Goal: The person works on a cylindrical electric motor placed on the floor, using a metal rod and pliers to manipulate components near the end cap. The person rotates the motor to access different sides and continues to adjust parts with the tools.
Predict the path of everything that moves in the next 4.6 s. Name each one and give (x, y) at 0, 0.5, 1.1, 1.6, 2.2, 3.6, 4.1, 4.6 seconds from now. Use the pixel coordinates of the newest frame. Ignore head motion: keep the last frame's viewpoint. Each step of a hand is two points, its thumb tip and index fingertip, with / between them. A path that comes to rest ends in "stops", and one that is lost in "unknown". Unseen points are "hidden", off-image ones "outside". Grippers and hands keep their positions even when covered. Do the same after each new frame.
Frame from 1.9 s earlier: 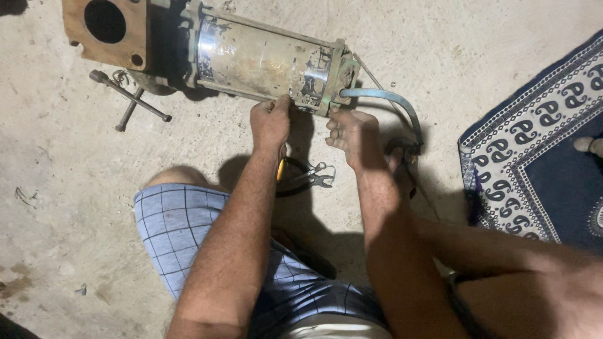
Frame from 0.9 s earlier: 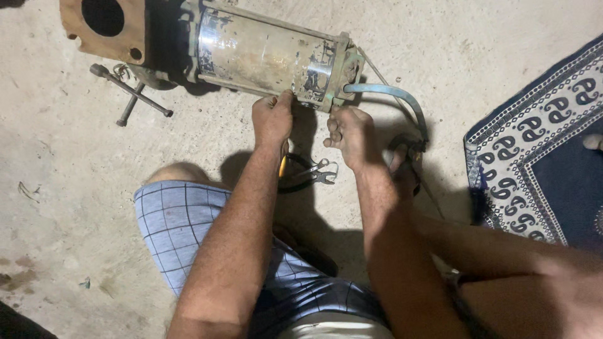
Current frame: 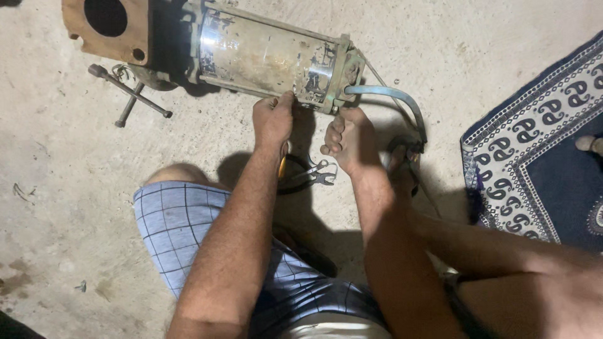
right hand: (341, 108)/(340, 123) (337, 112)/(328, 112) (336, 106)/(332, 125) (335, 110)/(330, 115) (335, 107)/(333, 118) (340, 114)/(331, 117) (336, 114)/(330, 115) (333, 112)/(326, 114)

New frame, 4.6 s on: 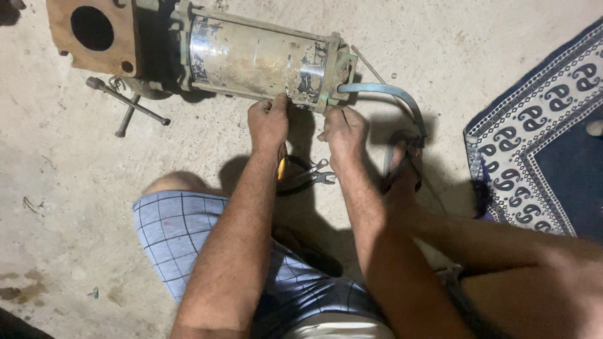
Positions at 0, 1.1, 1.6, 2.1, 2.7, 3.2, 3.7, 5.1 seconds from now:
right hand: (330, 110)/(323, 113) (332, 105)/(324, 118) (333, 106)/(325, 124) (333, 106)/(324, 127) (334, 113)/(324, 122) (330, 111)/(321, 120) (332, 110)/(323, 121) (394, 94)/(397, 84)

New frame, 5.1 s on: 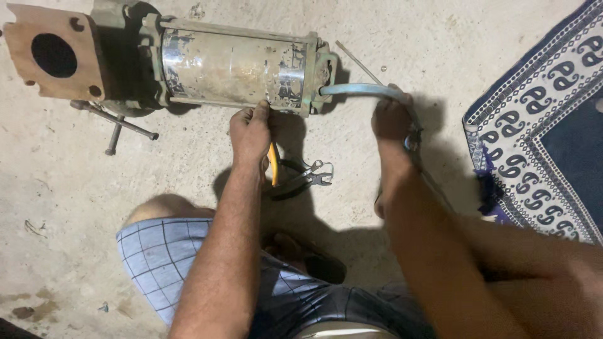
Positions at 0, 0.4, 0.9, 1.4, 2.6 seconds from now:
yellow-handled pliers: (271, 169) (271, 169) (271, 169) (276, 136) (262, 145)
left hand: (264, 101)/(273, 115) (262, 106)/(272, 119) (252, 108)/(263, 116) (271, 113)/(281, 105) (281, 106)/(288, 98)
right hand: (386, 87)/(388, 76) (381, 75)/(380, 62) (382, 71)/(388, 70) (323, 113)/(324, 110) (380, 189)/(390, 190)

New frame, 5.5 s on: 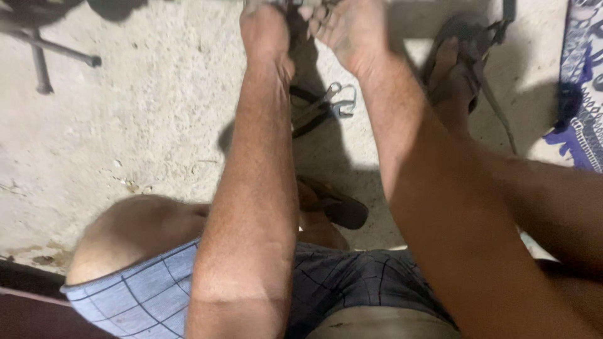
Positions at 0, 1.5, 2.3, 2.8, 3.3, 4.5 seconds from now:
left hand: outside outside outside/(268, 3) outside outside/(275, 1) outside/(265, 2)
right hand: outside (302, 7)/outside (302, 11)/outside (307, 11)/outside stops

